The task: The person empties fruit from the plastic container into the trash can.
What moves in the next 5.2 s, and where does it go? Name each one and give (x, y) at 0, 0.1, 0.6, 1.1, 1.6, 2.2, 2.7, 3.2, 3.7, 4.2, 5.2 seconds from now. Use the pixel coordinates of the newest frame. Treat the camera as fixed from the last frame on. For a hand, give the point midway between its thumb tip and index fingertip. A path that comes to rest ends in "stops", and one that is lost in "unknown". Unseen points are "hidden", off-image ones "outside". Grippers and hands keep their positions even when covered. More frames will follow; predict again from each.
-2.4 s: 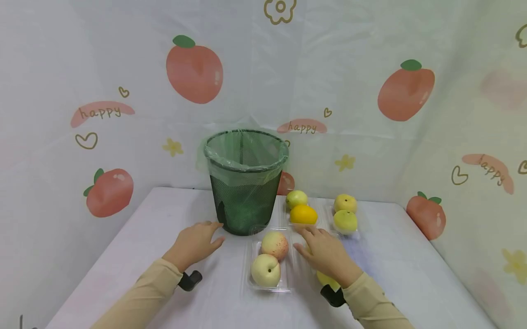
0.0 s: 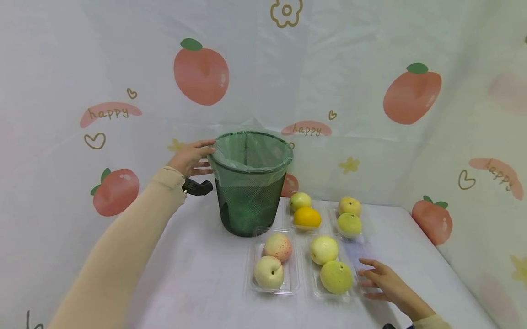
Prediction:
clear plastic container: (331, 268) (331, 268) (331, 268) (331, 268) (330, 267) (331, 268) (335, 267) (346, 241) (340, 193) (322, 149) (303, 126)
yellow lemon: (336, 277) (336, 277) (336, 277) (336, 277) (335, 277) (324, 277) (330, 275) (339, 244) (331, 195) (312, 149) (290, 134)
pale yellow lemon: (324, 249) (324, 249) (324, 249) (324, 249) (322, 249) (321, 249) (329, 247) (338, 217) (332, 172) (319, 128) (301, 108)
right hand: (360, 268) (358, 269) (352, 270) (347, 268) (348, 263) (348, 256) (358, 256) (370, 226) (364, 178) (345, 126) (311, 102)

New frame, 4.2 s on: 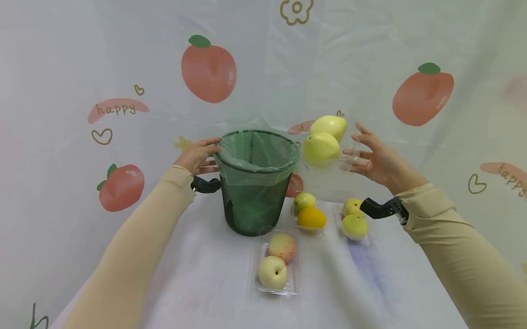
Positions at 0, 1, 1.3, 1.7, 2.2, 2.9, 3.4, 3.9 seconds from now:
clear plastic container: (330, 149) (311, 125) (306, 124) (302, 123) (300, 124) (300, 123) (303, 118) (313, 116)
yellow lemon: (321, 149) (298, 134) (294, 134) (293, 137) (290, 138) (289, 139) (251, 194) (251, 194)
pale yellow lemon: (328, 128) (310, 107) (305, 106) (301, 108) (296, 108) (294, 107) (256, 216) (256, 216)
right hand: (354, 126) (320, 102) (313, 101) (306, 103) (300, 105) (295, 108) (304, 96) (321, 98)

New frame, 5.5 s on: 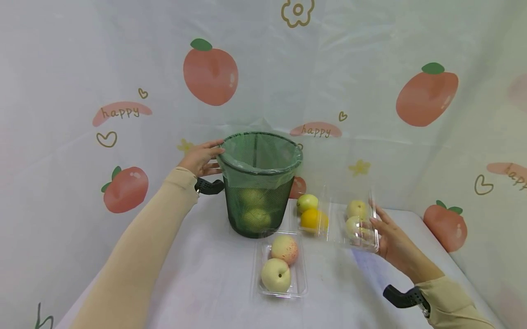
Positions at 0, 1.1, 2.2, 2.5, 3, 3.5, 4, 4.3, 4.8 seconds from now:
clear plastic container: (349, 217) (345, 272) (331, 286) (328, 283) stops
right hand: (369, 213) (365, 259) (368, 267) (368, 271) (368, 273) (368, 273) (369, 273) (382, 262) (381, 239)

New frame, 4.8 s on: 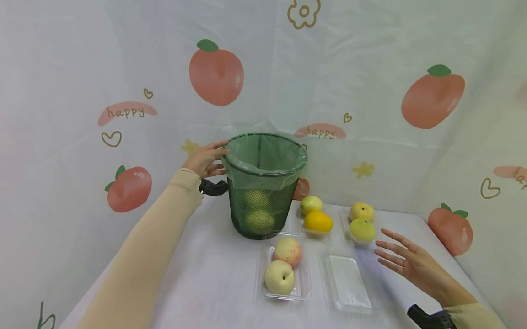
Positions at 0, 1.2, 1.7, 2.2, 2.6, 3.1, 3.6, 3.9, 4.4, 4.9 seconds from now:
right hand: (388, 240) (312, 262) (304, 268) (302, 270) (302, 270) (303, 269) (303, 267) (301, 266) stops

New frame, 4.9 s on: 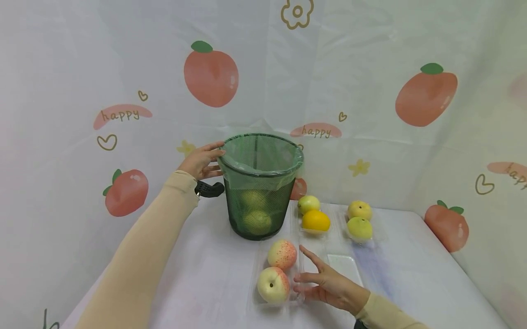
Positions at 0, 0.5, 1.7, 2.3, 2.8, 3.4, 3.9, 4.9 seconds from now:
clear plastic container: (278, 273) (284, 275) (334, 205) (334, 160) (331, 132) (321, 125) (312, 121) (308, 119)
pale yellow peach: (273, 285) (279, 284) (327, 213) (325, 165) (320, 140) (308, 135) (302, 136) (291, 142)
pink speckled peach: (282, 255) (282, 253) (330, 184) (333, 141) (331, 115) (320, 108) (311, 106) (290, 112)
right hand: (297, 265) (306, 262) (364, 195) (362, 144) (352, 111) (333, 103) (318, 102) (307, 108)

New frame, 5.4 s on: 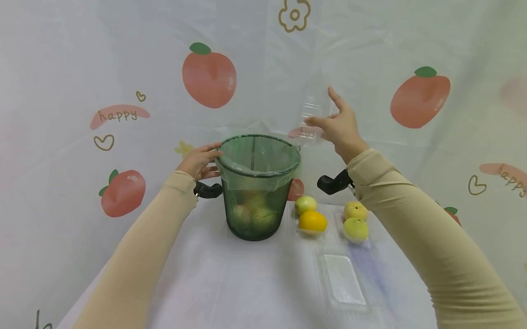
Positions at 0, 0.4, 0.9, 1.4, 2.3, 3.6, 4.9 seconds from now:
clear plastic container: (312, 115) (317, 119) (331, 135) (343, 171) (298, 259) (276, 274) (274, 274)
right hand: (315, 101) (329, 105) (357, 124) (372, 161) (318, 250) (296, 268) (311, 264)

